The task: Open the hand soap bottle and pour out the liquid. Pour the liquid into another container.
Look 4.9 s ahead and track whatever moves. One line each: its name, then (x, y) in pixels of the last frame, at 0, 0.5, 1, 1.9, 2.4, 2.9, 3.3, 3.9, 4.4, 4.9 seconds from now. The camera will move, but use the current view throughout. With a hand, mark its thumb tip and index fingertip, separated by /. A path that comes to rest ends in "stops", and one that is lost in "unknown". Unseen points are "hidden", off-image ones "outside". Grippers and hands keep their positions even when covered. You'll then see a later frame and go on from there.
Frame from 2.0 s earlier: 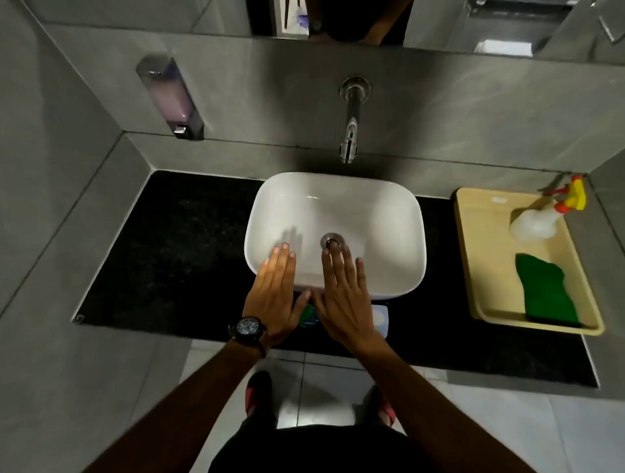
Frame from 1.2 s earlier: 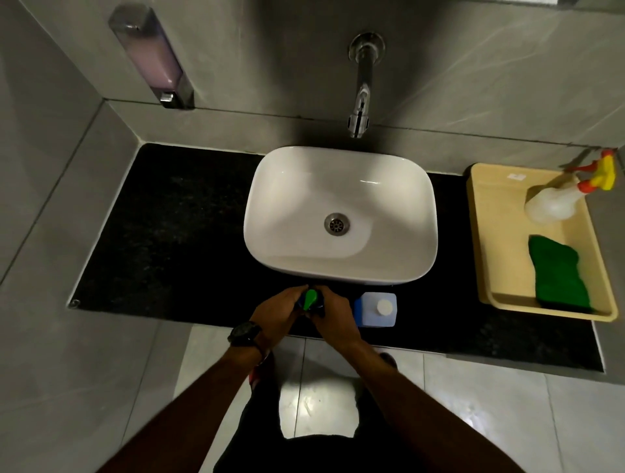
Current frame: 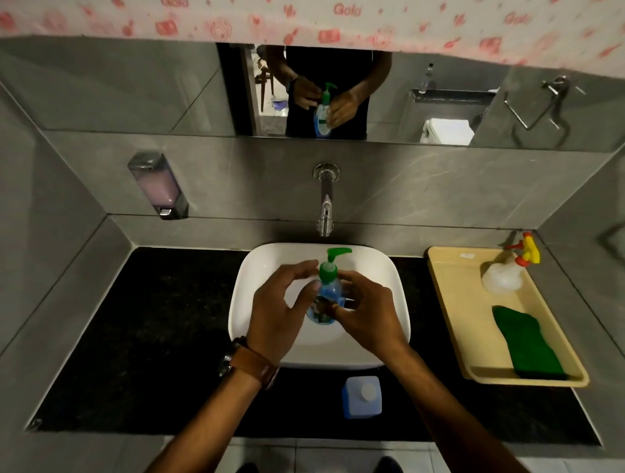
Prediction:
small clear bottle of blue hand soap: (326, 300) (320, 314) (314, 374) (282, 397) stops
green pump head with tube: (329, 267) (273, 248) (227, 367) (244, 380) (252, 377) stops
square refill bottle of blue liquid: (361, 397) (361, 397) (361, 397) (361, 397) (361, 397) (363, 396) (366, 394) (386, 317) (387, 299) (398, 350)
small white bottle cap: (368, 392) (368, 392) (368, 392) (368, 392) (368, 392) (367, 392) (366, 385) (381, 332) (400, 265) (349, 360)
left hand: (316, 280)/(315, 260) (282, 254)/(275, 238) (230, 368)/(228, 362) (261, 375)/(255, 380) (253, 433)/(259, 442) (343, 416)/(338, 388) (365, 405)/(356, 361) (424, 276)/(416, 255) (404, 277)/(397, 245) (356, 371)/(352, 350)
right hand: (322, 302)/(332, 271) (314, 322)/(323, 291) (307, 387)/(316, 358) (281, 415)/(285, 385) (319, 447)/(321, 425) (364, 428)/(375, 384) (360, 420)/(369, 376) (371, 330)/(383, 290) (375, 316)/(396, 272) (387, 373)/(400, 329)

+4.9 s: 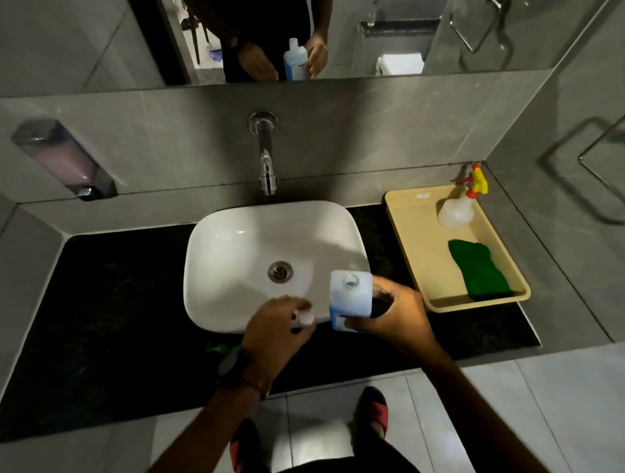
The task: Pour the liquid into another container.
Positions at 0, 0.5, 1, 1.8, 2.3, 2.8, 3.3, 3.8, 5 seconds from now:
small clear bottle of blue hand soap: (253, 362) (253, 362) (253, 362) (252, 342) (271, 223) (287, 215) stops
square refill bottle of blue liquid: (351, 299) (346, 335) (343, 337) (334, 335) (352, 176) (367, 142) (364, 137) (369, 137) (369, 130)
small white bottle cap: (305, 317) hidden hidden (298, 345) stops
left hand: (315, 326)/(310, 307) (303, 345)/(302, 347) (311, 350)/(309, 338) (268, 359)/(246, 334) (283, 231)/(271, 188) (298, 216)/(289, 170) (295, 220)/(284, 178) (297, 219)/(287, 174) (295, 219)/(280, 176)
right hand: (343, 323)/(352, 279) (339, 354)/(352, 321) (339, 358)/(349, 326) (329, 357)/(338, 317) (344, 211)/(358, 141) (375, 175)/(378, 97) (378, 156)/(376, 92) (382, 160)/(383, 95) (384, 152)/(381, 82)

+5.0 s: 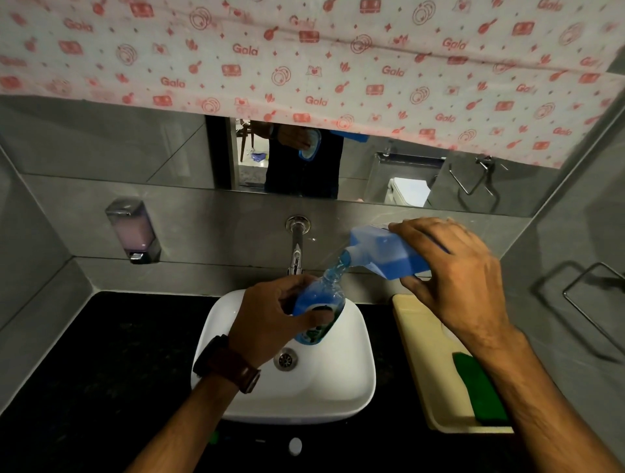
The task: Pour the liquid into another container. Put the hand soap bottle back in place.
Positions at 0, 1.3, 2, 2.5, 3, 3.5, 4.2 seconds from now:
small clear bottle of blue hand soap: (319, 309) (321, 310) (273, 407) (261, 454) (262, 451) (262, 451) (284, 422)
green pump head with tube: (214, 438) (214, 438) (214, 438) (214, 438) (214, 438) (213, 432) (211, 420)
square refill bottle of blue liquid: (389, 253) (387, 256) (359, 387) (345, 441) (331, 440) stops
left hand: (329, 312)/(320, 277) (334, 314)/(328, 279) (284, 428)/(275, 391) outside/(262, 442) outside/(253, 436) (213, 451)/(219, 426) (222, 428)/(225, 400)
right hand: (399, 271)/(400, 225) (396, 272)/(398, 231) (353, 414)/(366, 369) outside/(350, 432) outside/(359, 456) outside/(285, 442) (271, 436)/(286, 403)

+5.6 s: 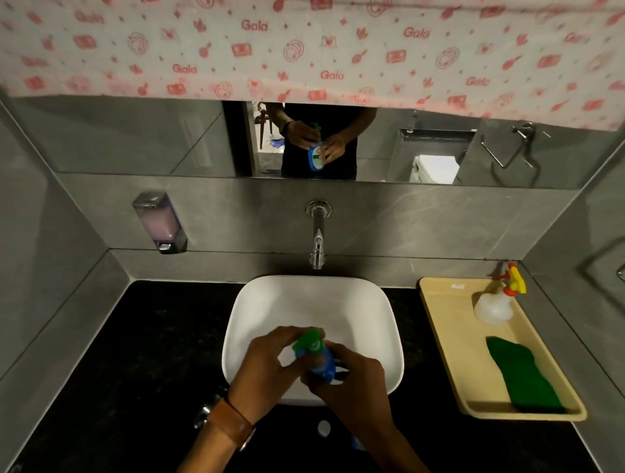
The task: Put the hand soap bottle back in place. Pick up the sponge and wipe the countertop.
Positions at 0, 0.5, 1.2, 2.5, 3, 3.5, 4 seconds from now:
small clear bottle of blue hand soap: (318, 365) (320, 357) (313, 359) (244, 417) (249, 422) stops
green pump head with tube: (310, 342) (320, 332) (303, 330) (242, 404) (244, 413) stops
square refill bottle of blue liquid: (357, 443) (357, 443) (357, 443) (357, 443) (357, 443) (374, 411) (381, 411)
small white bottle cap: (324, 428) (324, 428) (324, 428) (324, 428) (324, 428) (330, 426) (338, 423)
left hand: (320, 357)/(320, 332) (309, 337)/(310, 322) (314, 352)/(305, 329) (254, 419)/(255, 408) (251, 470)/outside (327, 437)/(333, 422) (344, 432)/(340, 419)
right hand: (302, 375)/(316, 341) (304, 369)/(318, 336) (295, 370)/(308, 334) (324, 428)/(316, 419) outside (372, 461)/(386, 412) (363, 445)/(378, 405)

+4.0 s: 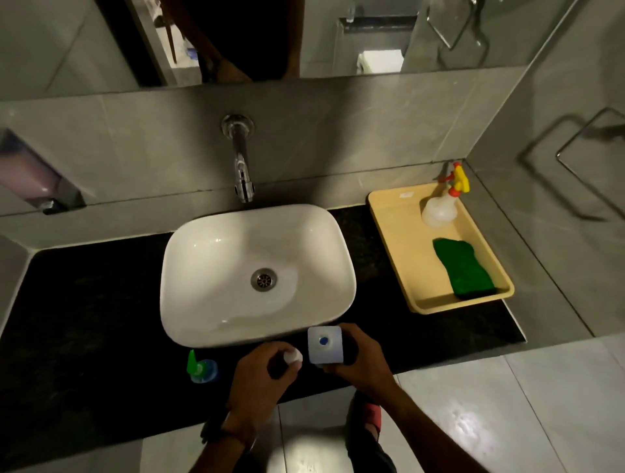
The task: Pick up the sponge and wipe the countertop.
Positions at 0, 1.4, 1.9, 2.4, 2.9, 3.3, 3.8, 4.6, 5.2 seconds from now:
square refill bottle of blue liquid: (325, 346) (298, 260) (320, 331) (323, 356) (333, 349) (419, 264) (418, 191) (400, 194) (396, 198)
small white bottle cap: (292, 357) (299, 206) (317, 304) (323, 350) (334, 344) (420, 257) (420, 179) (405, 180) (405, 180)
left hand: (299, 363)/(293, 352) (299, 227)/(294, 188) (319, 321)/(314, 279) (317, 376)/(307, 337) (324, 371)/(318, 342) (410, 279)/(398, 256) (408, 199)/(405, 200) (392, 200)/(388, 200) (399, 223)/(395, 216)
right hand: (321, 367)/(333, 328) (297, 279)/(320, 212) (316, 343)/(328, 290) (320, 375)/(331, 336) (341, 363)/(341, 338) (425, 285)/(423, 269) (426, 200)/(422, 197) (409, 201)/(408, 196) (413, 233)/(411, 226)

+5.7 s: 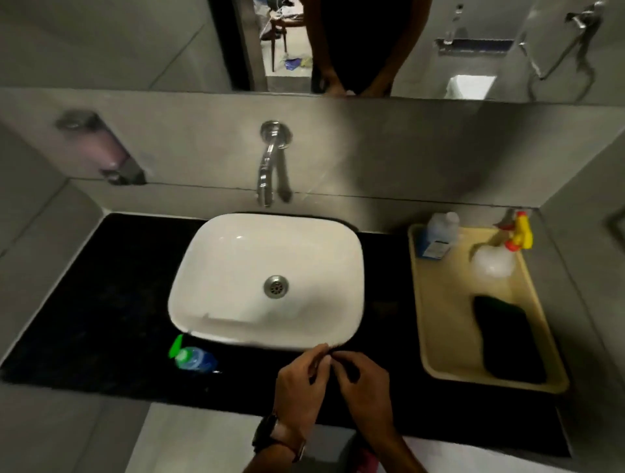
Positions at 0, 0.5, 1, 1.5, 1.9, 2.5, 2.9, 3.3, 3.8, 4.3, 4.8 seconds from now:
small clear bottle of blue hand soap: (198, 361) (198, 361) (170, 345) (154, 333) (158, 325) (162, 319) stops
green pump head with tube: (180, 351) (180, 351) (152, 335) (134, 323) (138, 318) (139, 309) stops
green sponge pad: (508, 338) (508, 338) (508, 338) (508, 338) (508, 338) (508, 338) (508, 338) (508, 338) (502, 326) (476, 327) (359, 371)
left hand: (330, 361)/(327, 347) (167, 396)/(161, 383) (155, 360)/(149, 340) (136, 346)/(131, 336) (138, 337)/(134, 325) (150, 339)/(145, 328) (237, 380)/(241, 370) (368, 375)/(369, 351) (444, 347)/(437, 321) (412, 357)/(405, 327) (270, 390)/(273, 368)
right hand: (333, 366)/(330, 358) (190, 379)/(203, 345) (168, 361)/(166, 341) (158, 341)/(155, 319) (159, 335)/(165, 319) (171, 333)/(180, 323) (260, 385)/(260, 380) (462, 335)/(471, 323) (490, 334)/(499, 316) (482, 329)/(477, 316) (347, 393)/(358, 375)

